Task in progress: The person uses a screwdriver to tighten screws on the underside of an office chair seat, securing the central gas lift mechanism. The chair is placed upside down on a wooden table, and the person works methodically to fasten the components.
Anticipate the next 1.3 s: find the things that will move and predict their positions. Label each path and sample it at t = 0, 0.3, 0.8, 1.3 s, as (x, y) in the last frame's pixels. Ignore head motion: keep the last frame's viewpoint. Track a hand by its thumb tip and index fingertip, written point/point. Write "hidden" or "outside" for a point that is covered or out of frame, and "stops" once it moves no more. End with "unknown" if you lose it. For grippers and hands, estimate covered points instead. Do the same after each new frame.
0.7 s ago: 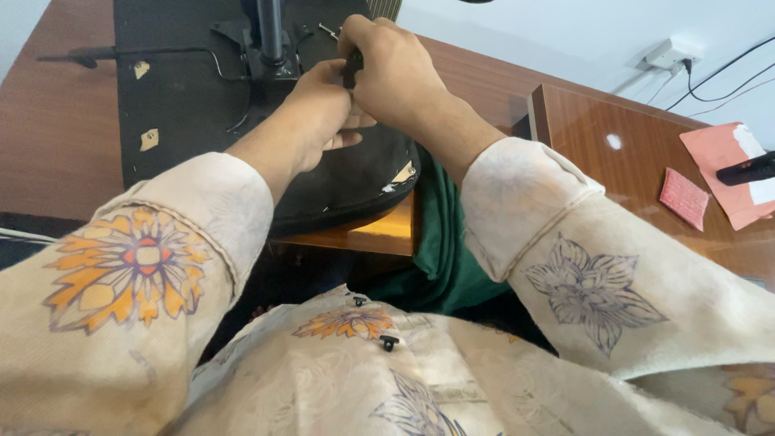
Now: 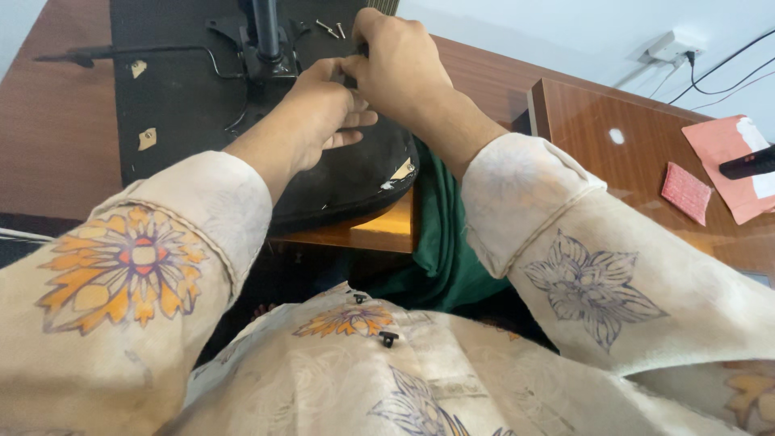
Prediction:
right hand: (352, 61)/(366, 43) (361, 73)/(351, 49) (365, 71)/(353, 38) (363, 76)/(352, 51)

